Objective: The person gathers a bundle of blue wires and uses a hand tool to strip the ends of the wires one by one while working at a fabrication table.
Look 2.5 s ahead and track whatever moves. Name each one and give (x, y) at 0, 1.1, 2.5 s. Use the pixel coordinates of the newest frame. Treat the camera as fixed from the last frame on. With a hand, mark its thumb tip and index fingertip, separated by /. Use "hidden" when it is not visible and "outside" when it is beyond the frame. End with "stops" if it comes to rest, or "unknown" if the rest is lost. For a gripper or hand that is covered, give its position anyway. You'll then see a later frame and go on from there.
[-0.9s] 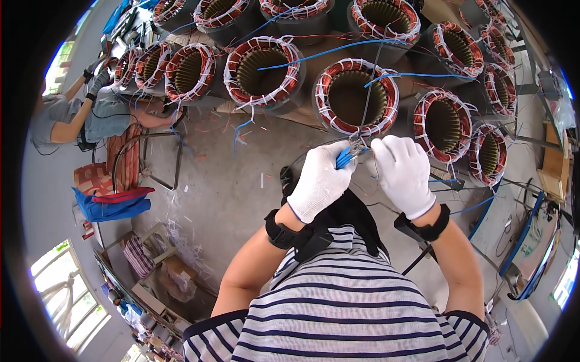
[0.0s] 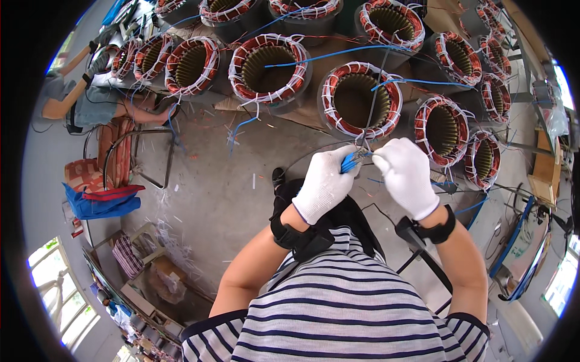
blue-handled wire stripping tool: (350, 162) (287, 185) (320, 138)
blue and dark stator lead wires: (370, 155) (334, 169) (336, 172)
left hand: (357, 162)/(360, 155) (296, 173)/(301, 164) (327, 143)/(331, 142)
right hand: (378, 163)/(379, 159) (383, 106)/(372, 86) (370, 180)/(377, 157)

